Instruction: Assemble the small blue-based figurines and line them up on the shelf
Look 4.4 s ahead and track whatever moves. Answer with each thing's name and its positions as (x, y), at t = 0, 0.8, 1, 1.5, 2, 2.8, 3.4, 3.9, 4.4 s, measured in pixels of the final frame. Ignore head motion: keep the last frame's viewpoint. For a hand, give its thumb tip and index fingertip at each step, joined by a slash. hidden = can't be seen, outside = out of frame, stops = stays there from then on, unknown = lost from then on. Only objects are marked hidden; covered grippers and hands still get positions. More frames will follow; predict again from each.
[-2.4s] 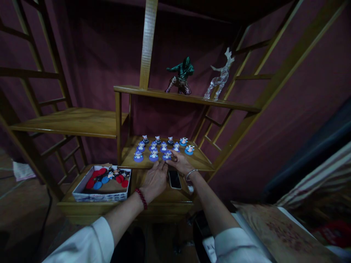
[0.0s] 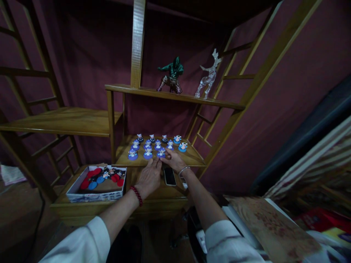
left hand: (157, 172)/(162, 160) (156, 174)/(162, 161) (156, 173)/(162, 161) (156, 177)/(162, 162) (150, 195)/(156, 178) (111, 202)/(116, 194) (97, 197)/(101, 192) (95, 201)/(101, 193) unknown
right hand: (161, 159)/(161, 149) (160, 159)/(160, 150) (160, 159)/(160, 149) (161, 159)/(162, 150) (167, 168)/(167, 163) (116, 194)/(111, 191) (114, 188)/(110, 187) (108, 192)/(106, 194) (113, 178)/(113, 176)

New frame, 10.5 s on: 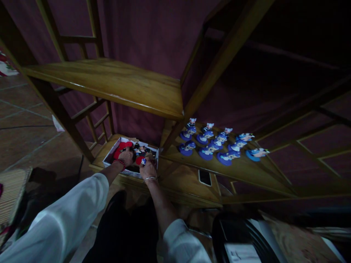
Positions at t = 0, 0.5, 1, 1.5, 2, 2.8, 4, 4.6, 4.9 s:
small white and purple duck figurine: (144, 161) (147, 163) (155, 174) (166, 187) (181, 198) (201, 217) (213, 215) (213, 220) (212, 226)
round blue figurine base: hidden (135, 160) (141, 177) (153, 195) (165, 204) (189, 230) (203, 227) (202, 233) (199, 232)
left hand: (132, 160)/(131, 155) (136, 165)/(136, 158) (137, 183)/(144, 173) (151, 206)/(156, 193) (168, 219)/(170, 197) (199, 255)/(189, 217) (214, 249)/(203, 212) (210, 254)/(203, 213) (208, 252)/(200, 212)
right hand: (143, 164)/(144, 161) (147, 166)/(147, 160) (154, 178)/(154, 171) (163, 191)/(164, 183) (174, 205)/(176, 193) (194, 227)/(195, 207) (209, 224)/(209, 204) (210, 229)/(211, 211) (211, 235)/(211, 215)

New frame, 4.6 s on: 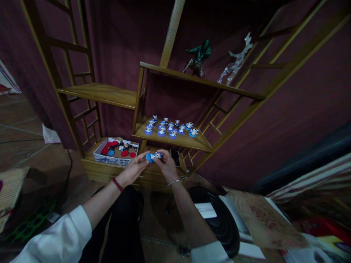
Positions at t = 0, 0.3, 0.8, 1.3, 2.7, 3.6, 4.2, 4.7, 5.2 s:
small white and purple duck figurine: (157, 156) (155, 156) (151, 156) (143, 157) (120, 178) (121, 176) (119, 173) (124, 170) (143, 166)
round blue figurine base: (149, 158) (148, 158) (144, 159) (135, 159) (109, 188) (111, 185) (115, 181) (118, 176) (136, 172)
left hand: (151, 162)/(151, 152) (150, 161)/(150, 152) (146, 163)/(147, 154) (137, 164)/(138, 155) (110, 198)/(117, 177) (114, 190)/(120, 177) (115, 181)/(117, 176) (114, 170)/(119, 170) (134, 165)/(138, 166)
right hand: (155, 158)/(157, 153) (153, 158)/(155, 153) (149, 159)/(152, 153) (140, 160)/(142, 153) (118, 186)/(119, 174) (120, 181)/(119, 173) (120, 178)/(116, 168) (124, 173)/(119, 166) (141, 169)/(139, 163)

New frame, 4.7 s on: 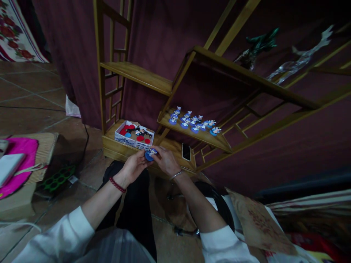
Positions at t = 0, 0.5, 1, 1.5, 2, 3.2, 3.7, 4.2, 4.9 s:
small white and purple duck figurine: (152, 152) (170, 152) (182, 153) (189, 152) (185, 152) (169, 143) (171, 144) (183, 144) (194, 146)
round blue figurine base: (149, 156) (165, 156) (180, 157) (186, 155) (182, 155) (166, 148) (167, 147) (179, 149) (188, 150)
left hand: (145, 150)/(150, 151) (164, 150)/(168, 152) (182, 152)/(183, 153) (186, 149)/(189, 152) (180, 150)/(185, 150) (166, 146)/(168, 143) (164, 142)/(168, 143) (174, 143)/(179, 144) (188, 153)/(192, 148)
right hand: (153, 155)/(149, 148) (168, 155)/(166, 149) (181, 156)/(179, 151) (188, 156)/(184, 148) (185, 155)/(181, 147) (169, 147)/(167, 140) (171, 146)/(168, 141) (183, 148)/(180, 139) (193, 149)/(191, 143)

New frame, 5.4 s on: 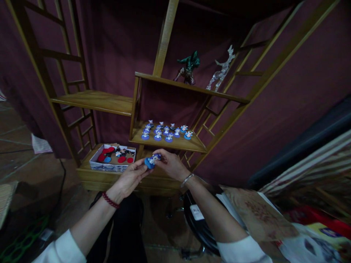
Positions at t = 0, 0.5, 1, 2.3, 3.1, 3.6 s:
small white and purple duck figurine: (156, 157) (147, 163) (136, 163) (140, 169) (140, 170) (132, 178)
round blue figurine base: (149, 164) (140, 169) (129, 170) (134, 173) (133, 175) (128, 184)
left hand: (148, 166)/(152, 160) (139, 171)/(143, 167) (128, 172)/(134, 167) (135, 176)/(137, 171) (134, 178)/(137, 173) (128, 182)/(130, 179)
right hand: (155, 161)/(153, 155) (145, 166)/(143, 160) (134, 167)/(133, 162) (137, 172)/(138, 166) (137, 174)/(136, 169) (131, 181)/(130, 174)

